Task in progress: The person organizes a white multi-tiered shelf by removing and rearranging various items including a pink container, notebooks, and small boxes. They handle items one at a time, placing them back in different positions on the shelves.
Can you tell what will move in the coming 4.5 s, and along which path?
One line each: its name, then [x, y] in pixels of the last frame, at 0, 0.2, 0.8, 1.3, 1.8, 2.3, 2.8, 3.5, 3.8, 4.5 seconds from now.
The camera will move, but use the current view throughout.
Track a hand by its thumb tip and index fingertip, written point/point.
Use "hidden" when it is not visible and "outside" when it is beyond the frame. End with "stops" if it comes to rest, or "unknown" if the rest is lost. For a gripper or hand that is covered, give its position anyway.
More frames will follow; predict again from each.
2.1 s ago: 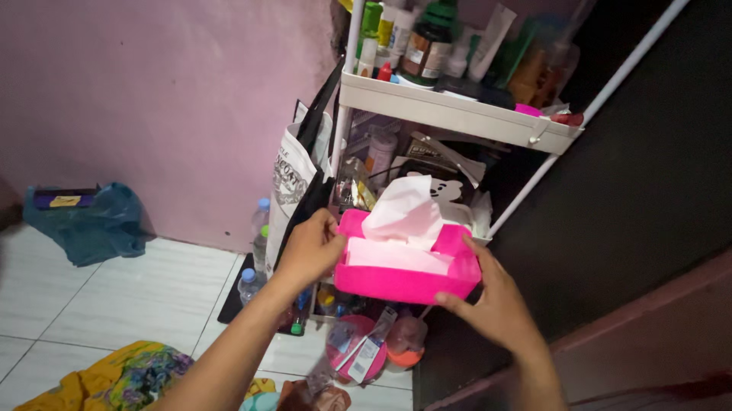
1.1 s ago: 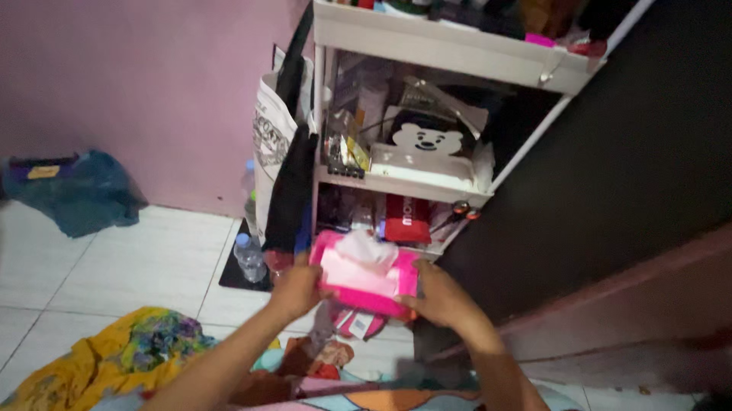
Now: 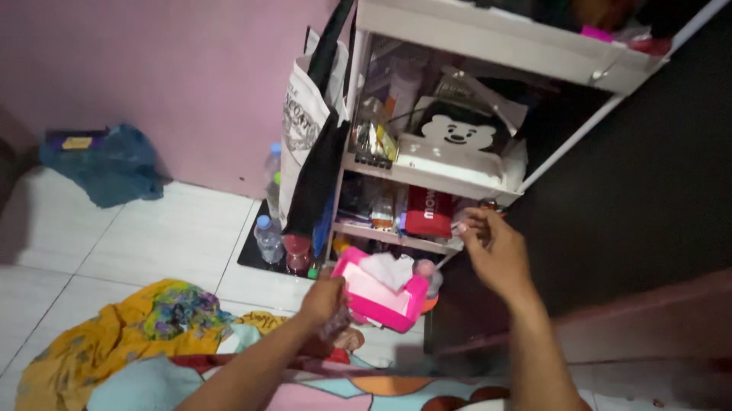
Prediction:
pink tissue box: [381, 289] [361, 285] [313, 303] [319, 306] [328, 313] [324, 305] stops
black zip pouch: [460, 114] [460, 114] [460, 114] [460, 114] [460, 114] [460, 114] [461, 88] [481, 88] [473, 83] [461, 99]
left hand: [341, 297]/[341, 290] [320, 289]/[316, 284] [273, 304]/[278, 296] [295, 291]/[298, 290] [329, 284]/[326, 273] [400, 162]/[401, 139] [429, 131]/[417, 120] [455, 122]/[444, 107] [449, 124]/[423, 106] [439, 101]/[442, 114]
right hand: [463, 229]/[468, 214] [468, 234]/[475, 218] [445, 249]/[453, 232] [444, 258]/[450, 239] [469, 178]/[482, 158] [465, 112]/[475, 93] [489, 92]/[493, 65] [502, 92]/[504, 72] [516, 72]/[525, 52] [449, 121]/[447, 99]

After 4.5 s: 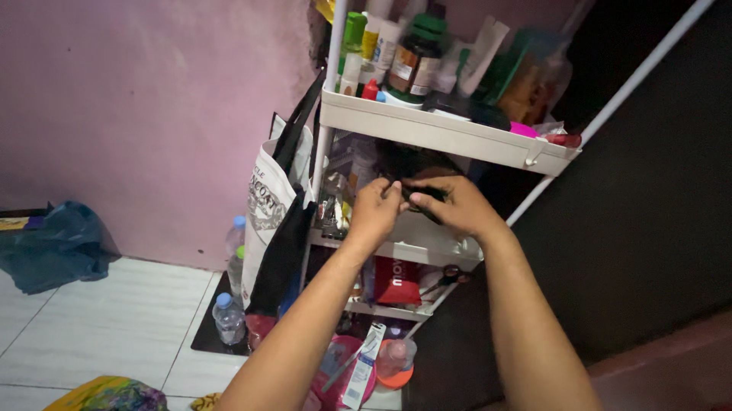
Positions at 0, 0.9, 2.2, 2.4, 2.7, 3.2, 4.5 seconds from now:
black zip pouch: [419, 188] [408, 190] [406, 219] [403, 218] [400, 218] [405, 223] [400, 224]
left hand: [400, 182]/[403, 193] [383, 190]/[376, 191] [391, 233]/[384, 214] [391, 232]/[384, 215] [394, 235]/[383, 219] [379, 228]/[394, 201] [388, 242]/[388, 241]
right hand: [410, 202]/[407, 182] [438, 176]/[441, 164] [438, 218]/[424, 207] [423, 229]/[434, 205] [429, 226]/[435, 201] [435, 232]/[430, 209] [423, 238]/[423, 224]

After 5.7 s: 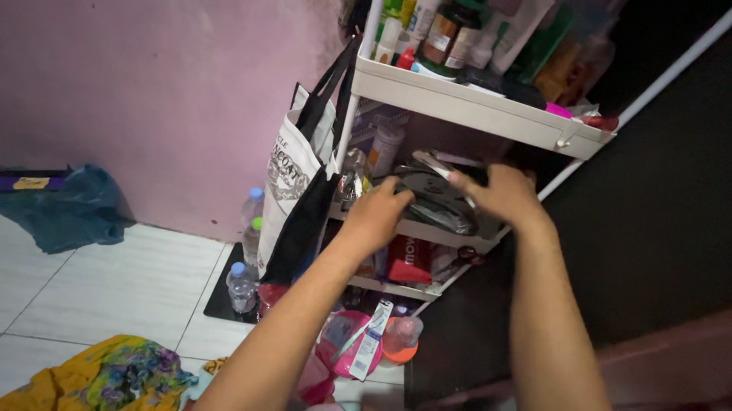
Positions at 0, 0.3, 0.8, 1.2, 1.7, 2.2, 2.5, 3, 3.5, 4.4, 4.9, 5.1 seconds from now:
black zip pouch: [437, 205] [434, 212] [439, 214] [437, 239] [362, 310] [356, 328] [360, 326] [358, 327] [356, 329] [365, 335] stops
green patterned notebook: [443, 169] [448, 153] [439, 157] [458, 178] [458, 178] [458, 178] [458, 178] [444, 171] [467, 155] [462, 223] [434, 237] [433, 234]
left hand: [395, 214]/[407, 199] [396, 215]/[400, 198] [406, 197]/[406, 181] [400, 215]/[400, 199] [339, 296]/[339, 286] [332, 325]/[338, 293] [332, 330]/[349, 294] [334, 337]/[344, 299] [330, 312]/[334, 297] [391, 195]/[426, 211] [413, 222]/[417, 214] [418, 223]/[420, 206]
right hand: [456, 190]/[488, 181] [473, 177]/[481, 162] [462, 163]/[486, 171] [441, 229]/[458, 204] [379, 309]/[380, 293] [374, 325]/[375, 317] [370, 316]/[375, 303] [460, 193]/[465, 173] [487, 179]/[492, 162] [497, 250]/[490, 225] [471, 200]/[483, 193] [470, 184]/[487, 181]

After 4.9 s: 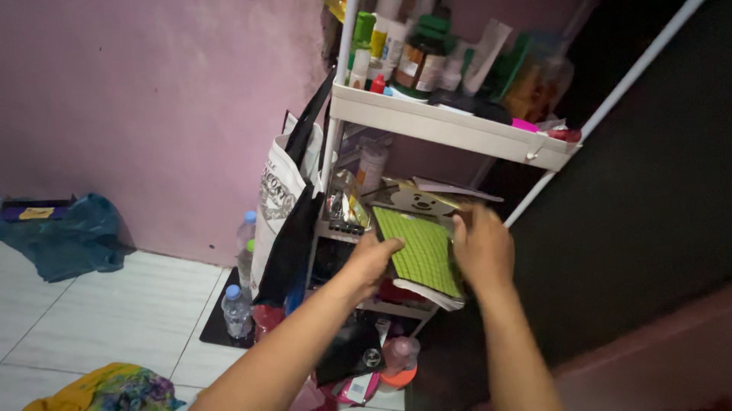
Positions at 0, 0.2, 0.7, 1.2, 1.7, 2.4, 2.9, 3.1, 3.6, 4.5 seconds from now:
green patterned notebook: [420, 255] [417, 252] [420, 242] [425, 281] hidden hidden hidden hidden hidden hidden
yellow booklet: [429, 194] [427, 186] [424, 186] [411, 237] [417, 242] [409, 277] [384, 248] [373, 268] [324, 346] hidden
blue notebook: [460, 190] [460, 190] [460, 190] [460, 190] [460, 190] [419, 224] [420, 265] [409, 289] [358, 347] [342, 348]
left hand: [400, 241]/[405, 234] [405, 242]/[407, 226] [403, 234]/[409, 221] [368, 209]/[405, 211] [402, 244]/[407, 223] [395, 233]/[405, 225] [399, 253]/[401, 238] [384, 279]/[386, 258] [343, 351]/[333, 329] [332, 357]/[309, 330]
right hand: [455, 219]/[468, 212] [455, 203]/[472, 200] [462, 200]/[468, 194] [446, 286]/[443, 269] [448, 256]/[455, 247] [444, 258]/[437, 231] [471, 266]/[473, 238] [436, 287]/[460, 268] [373, 345]/[388, 311] [366, 356]/[371, 336]

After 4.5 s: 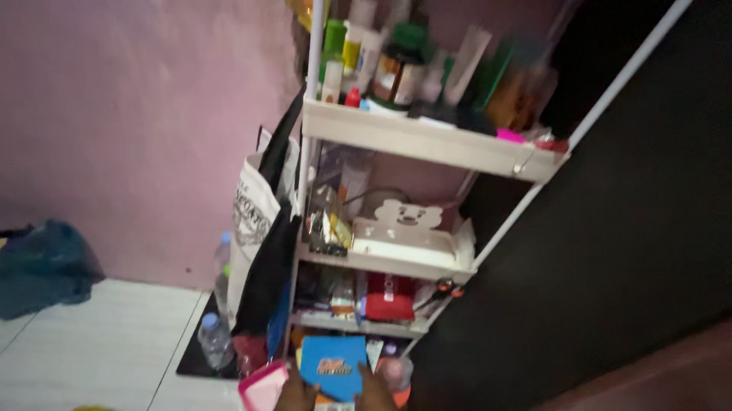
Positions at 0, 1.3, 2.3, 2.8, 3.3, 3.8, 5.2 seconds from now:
pink sachet: hidden hidden [380, 235] [391, 258] [411, 280] [400, 299] [360, 338]
left hand: [324, 377]/[299, 349] [376, 283]/[376, 270] [383, 242]/[386, 239] [382, 255]/[389, 249] [382, 265]/[384, 262] [373, 251]/[371, 275] [346, 277]/[336, 284]
right hand: [360, 374]/[364, 352] [443, 204]/[448, 198] [432, 237]/[431, 228] [424, 259]/[422, 263] [421, 261]/[412, 256] [418, 279]/[390, 265] [378, 327]/[373, 329]

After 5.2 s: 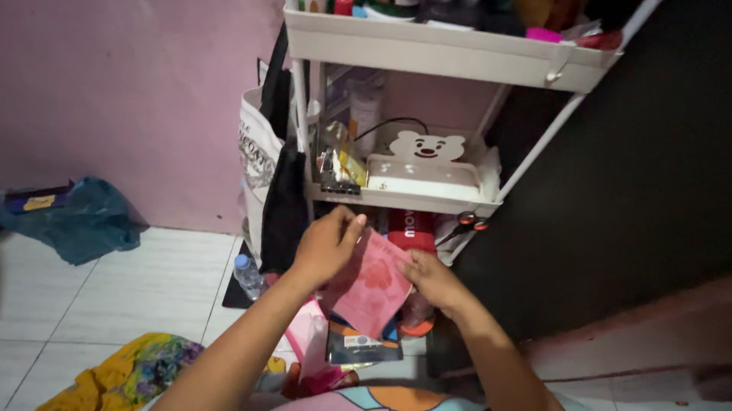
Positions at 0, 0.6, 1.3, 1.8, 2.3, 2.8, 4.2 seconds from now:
pink sachet: [371, 282] [370, 326] [354, 325] stops
small clear plastic bags: [489, 171] [489, 171] [473, 151] [461, 137] [381, 150] [339, 136] [372, 178]
thin black headband: [392, 120] [392, 120] [392, 120] [392, 120] [392, 120] [389, 113] [390, 213]
left hand: [361, 217]/[352, 226] [364, 228]/[356, 236] [406, 216]/[400, 192] [419, 159]/[413, 145] [361, 149]/[358, 145] [320, 143]/[316, 137] [354, 172]/[331, 150]
right hand: [400, 265]/[395, 267] [390, 296]/[388, 287] [479, 164]/[484, 161] [476, 134]/[507, 107] [464, 153]/[477, 150] [415, 119]/[413, 112] [416, 176]/[425, 159]

